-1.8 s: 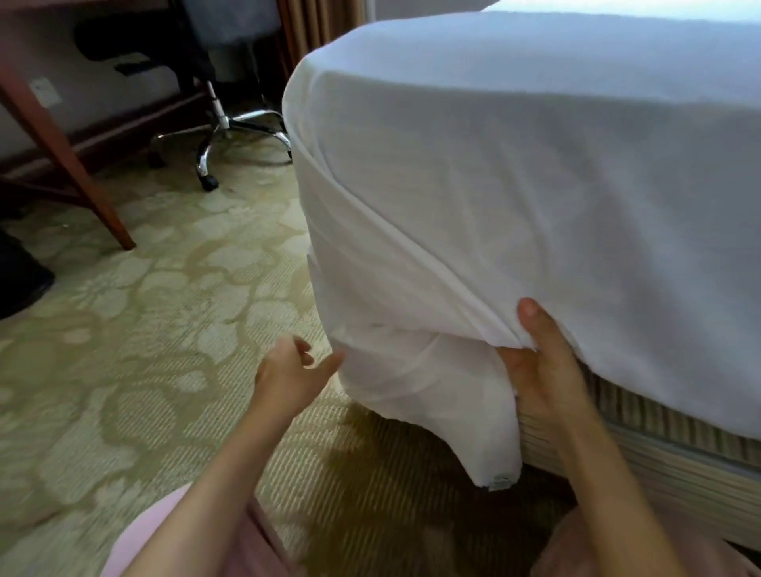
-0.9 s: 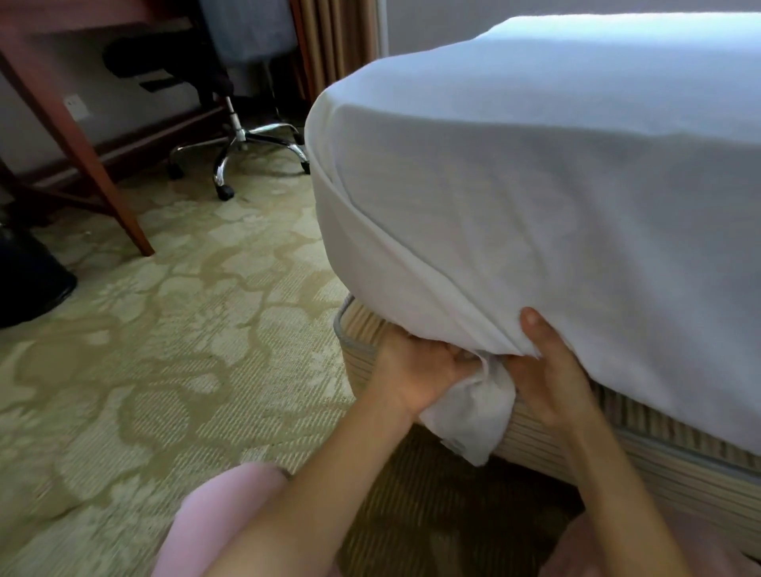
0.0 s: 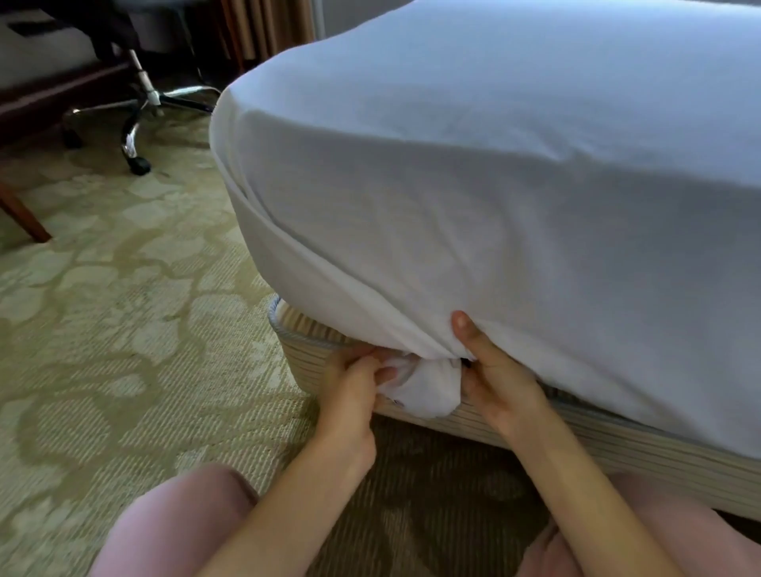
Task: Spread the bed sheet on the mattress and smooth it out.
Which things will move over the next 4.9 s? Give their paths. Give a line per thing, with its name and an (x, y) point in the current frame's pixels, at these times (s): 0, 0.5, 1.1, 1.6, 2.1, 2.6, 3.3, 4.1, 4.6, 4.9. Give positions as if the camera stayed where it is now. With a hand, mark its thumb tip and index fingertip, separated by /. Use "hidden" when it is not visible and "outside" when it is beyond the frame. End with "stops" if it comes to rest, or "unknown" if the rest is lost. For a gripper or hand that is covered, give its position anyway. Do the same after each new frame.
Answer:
white bed sheet: (487, 178) (501, 179) (514, 175) (516, 182) (514, 178) (667, 154) stops
left hand: (385, 358)/(386, 347) (446, 333)/(452, 321) (457, 321)/(463, 307) (442, 358)/(442, 339) (383, 325)/(407, 307) (334, 249)/(358, 244) (427, 97)/(421, 111) unknown
right hand: (454, 320)/(443, 303) (455, 314)/(445, 301) (464, 340)/(460, 321) (469, 356)/(472, 341) (469, 341)/(475, 303) (558, 328)/(536, 332) (500, 108)/(512, 122) unknown

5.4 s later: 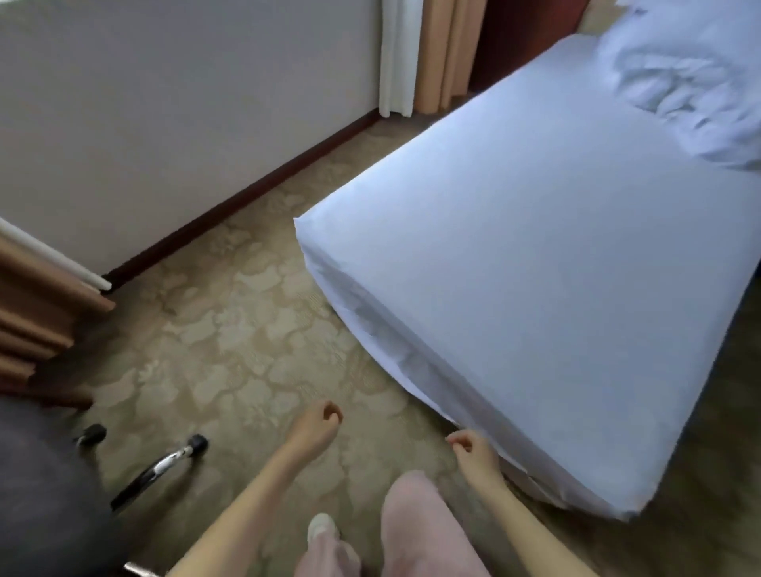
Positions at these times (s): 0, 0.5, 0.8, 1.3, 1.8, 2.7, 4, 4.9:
white bed sheet: (547, 268) (547, 268) (547, 268) (547, 268) (407, 263) (399, 267) (379, 265) (381, 261)
left hand: (333, 415)/(343, 421) (313, 334)/(324, 337) (320, 282)/(330, 285) (307, 288)/(315, 292) (334, 288)/(334, 290) (331, 298)/(333, 297) (324, 270)/(346, 275) (307, 260)/(326, 264)
right hand: (458, 447)/(444, 441) (406, 363)/(398, 357) (398, 323)/(390, 318) (355, 324)/(350, 315) (353, 320)/(352, 317) (357, 326)/(362, 329) (358, 306)/(369, 299) (363, 306)/(372, 296)

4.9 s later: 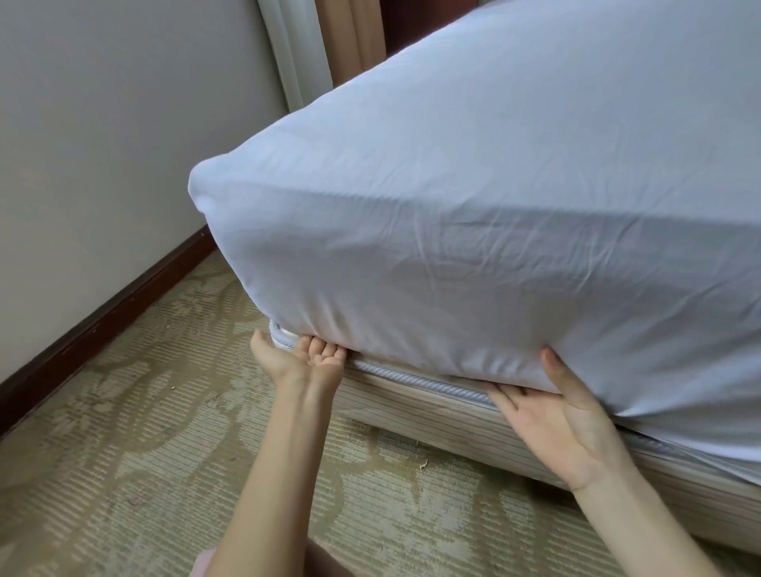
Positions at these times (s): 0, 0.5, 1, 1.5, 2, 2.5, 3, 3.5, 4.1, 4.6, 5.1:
white bed sheet: (499, 190) (560, 172) (648, 153) (722, 160) outside outside outside (753, 165) outside outside outside
left hand: (268, 314)/(323, 312) (386, 363)/(420, 358) (628, 423)/(655, 410) outside outside outside outside outside outside outside outside
right hand: (539, 347)/(505, 323) (501, 394)/(487, 393) outside outside outside outside outside outside outside outside outside

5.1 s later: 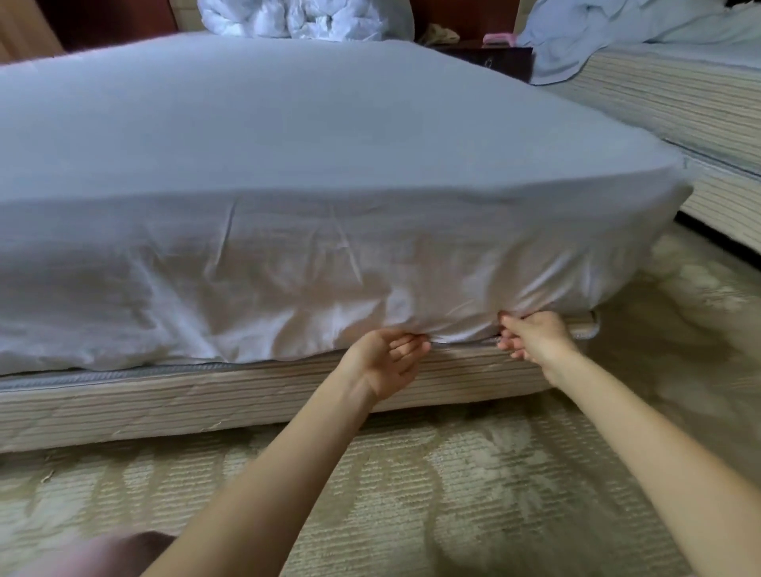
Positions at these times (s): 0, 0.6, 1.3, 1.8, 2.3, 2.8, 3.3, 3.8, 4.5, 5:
white bed sheet: (321, 167) (406, 166) (360, 165) (285, 183) (294, 187) (304, 187) (311, 179) (329, 171) (257, 210) (257, 210)
left hand: (411, 333)/(424, 334) (359, 365)/(376, 351) (276, 361)/(272, 356) (266, 356)/(267, 349) (269, 343)/(267, 355) (269, 355)/(270, 353) (261, 313)/(285, 330) (264, 287)/(293, 293) (164, 365)/(169, 350) (254, 118)/(256, 133)
right hand: (502, 318)/(500, 327) (530, 315)/(521, 321) (482, 335)/(480, 332) (483, 332)/(480, 328) (462, 339)/(457, 336) (455, 331)/(442, 343) (460, 325)/(448, 321) (449, 294)/(446, 286) (487, 330)/(476, 341) (392, 107)/(405, 125)

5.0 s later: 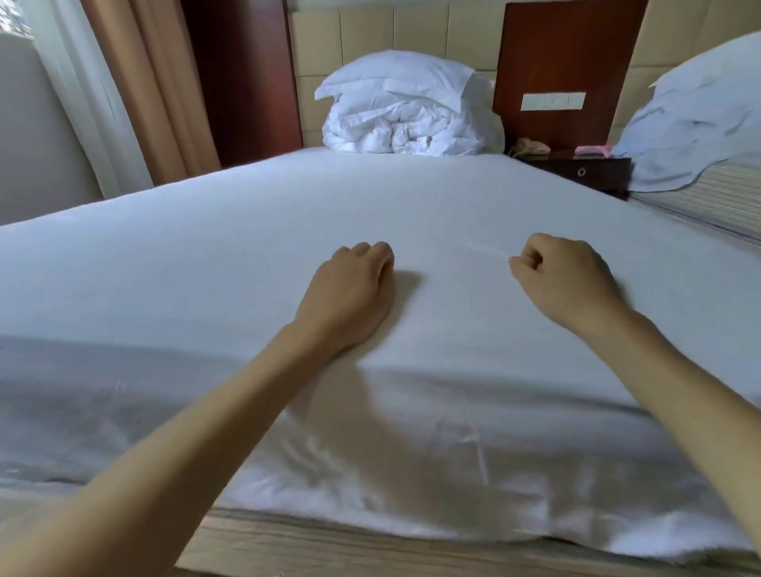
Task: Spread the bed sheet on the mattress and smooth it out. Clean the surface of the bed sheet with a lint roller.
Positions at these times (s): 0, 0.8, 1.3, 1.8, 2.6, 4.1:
left hand: (380, 263)/(378, 274) (442, 166)/(447, 186) unknown
right hand: (522, 254)/(535, 273) (620, 160)/(605, 183) unknown

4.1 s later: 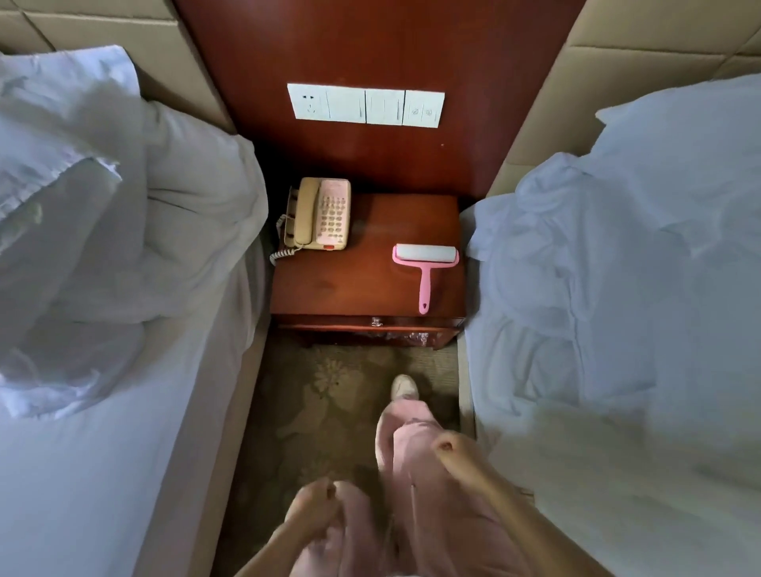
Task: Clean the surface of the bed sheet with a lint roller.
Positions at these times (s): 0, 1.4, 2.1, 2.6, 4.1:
pink lint roller: (426, 263) (418, 250) (264, 370) outside outside
left hand: (342, 493)/(339, 501) (369, 318)/(373, 319) (271, 469)/(271, 461) outside outside
right hand: (439, 439)/(431, 440) (416, 274)/(417, 273) (278, 392)/(284, 389) outside outside

